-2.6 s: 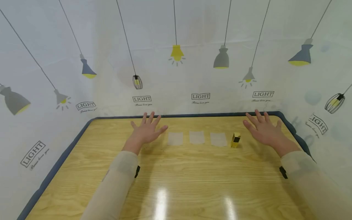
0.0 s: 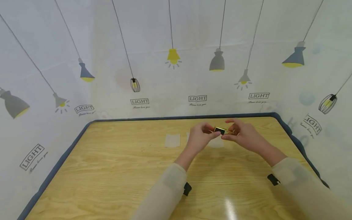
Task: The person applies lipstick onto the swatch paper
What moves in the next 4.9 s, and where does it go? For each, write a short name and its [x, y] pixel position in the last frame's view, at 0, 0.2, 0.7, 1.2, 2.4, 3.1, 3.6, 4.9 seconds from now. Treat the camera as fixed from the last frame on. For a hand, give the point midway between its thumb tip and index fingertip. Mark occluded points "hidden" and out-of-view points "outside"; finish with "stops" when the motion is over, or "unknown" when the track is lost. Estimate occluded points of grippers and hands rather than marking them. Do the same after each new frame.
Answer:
gold lipstick tube: [229, 131] [226, 131] [218, 135] [210, 141] [205, 144] stops
black and gold lipstick cap: [219, 131] [215, 131] [207, 136] [198, 139] [189, 143] [187, 142] [185, 142] [158, 139]
left hand: [216, 131] [212, 130] [207, 135] [203, 139] [197, 142] [195, 141] [190, 140] [163, 136]
right hand: [222, 129] [218, 128] [211, 133] [202, 142] [196, 148] [196, 146] [199, 145] [200, 145]

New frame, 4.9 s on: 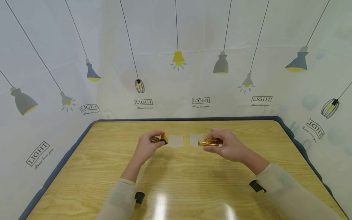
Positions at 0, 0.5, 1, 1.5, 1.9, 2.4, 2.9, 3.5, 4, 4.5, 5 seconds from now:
gold lipstick tube: [210, 143] [210, 143] [210, 144] [211, 145] [211, 145] [208, 144] [203, 141] [199, 142] [198, 143] [199, 153] [201, 156]
black and gold lipstick cap: [163, 139] [156, 142] [155, 144] [154, 146] stops
left hand: [166, 136] [158, 138] [156, 140] [156, 142] [155, 140] [167, 133] [195, 136] [201, 135] [200, 137] [202, 144] [203, 147]
right hand: [204, 146] [203, 146] [203, 147] [204, 148] [204, 148] [201, 146] [197, 143] [194, 145] [193, 145] [194, 151] [199, 152]

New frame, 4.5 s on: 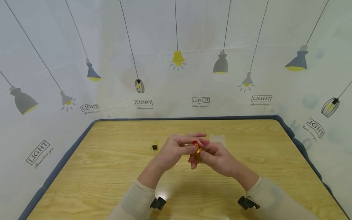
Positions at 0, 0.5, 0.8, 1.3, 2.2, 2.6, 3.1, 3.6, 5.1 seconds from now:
gold lipstick tube: [198, 152] [200, 154] [202, 148] [218, 128] [223, 131] [221, 134] [218, 135] [218, 138] [216, 139]
left hand: [202, 143] [202, 146] [203, 139] [203, 133] [210, 138] [211, 141] stops
right hand: [194, 150] [199, 151] [201, 145] [216, 130] [220, 130] [218, 132] [215, 135] [216, 136] [215, 138]

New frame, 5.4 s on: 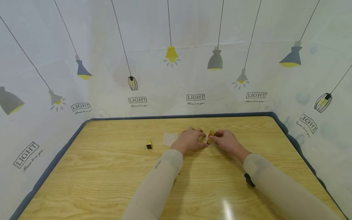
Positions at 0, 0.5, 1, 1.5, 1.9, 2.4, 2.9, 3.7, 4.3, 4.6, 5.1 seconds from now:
gold lipstick tube: [211, 137] [211, 135] [211, 135] [213, 134] [218, 131] [222, 127] [217, 126] [197, 130] [191, 133] stops
left hand: [206, 139] [206, 138] [207, 138] [206, 138] [206, 138] [206, 138] [204, 137] [188, 135] [189, 137] stops
right hand: [209, 136] [210, 134] [210, 135] [212, 133] [216, 130] [220, 127] [215, 126] [198, 129] [191, 132] stops

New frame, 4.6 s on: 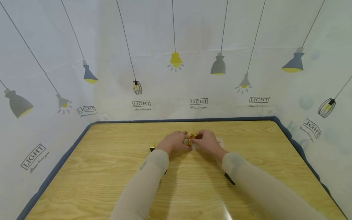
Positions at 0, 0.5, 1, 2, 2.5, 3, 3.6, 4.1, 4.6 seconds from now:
gold lipstick tube: [192, 139] [193, 139] [201, 132] [205, 127] [200, 125] [196, 127] [192, 130] [191, 131] [183, 134]
left hand: [192, 141] [192, 141] [192, 141] [191, 137] [181, 141] [185, 150] [184, 150] [186, 151] [186, 152]
right hand: [192, 138] [193, 138] [200, 132] [204, 126] [201, 124] [197, 126] [193, 129] [191, 130] [183, 133]

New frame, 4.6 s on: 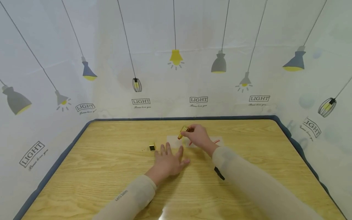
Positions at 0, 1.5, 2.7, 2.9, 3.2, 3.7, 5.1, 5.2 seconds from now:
gold lipstick tube: [183, 133] [172, 139] [183, 131] [183, 131] [182, 132] [174, 138] [200, 121] [203, 122]
right hand: [183, 132] [172, 139] [181, 132] [182, 132] [181, 132] [174, 137] [200, 120] [204, 120]

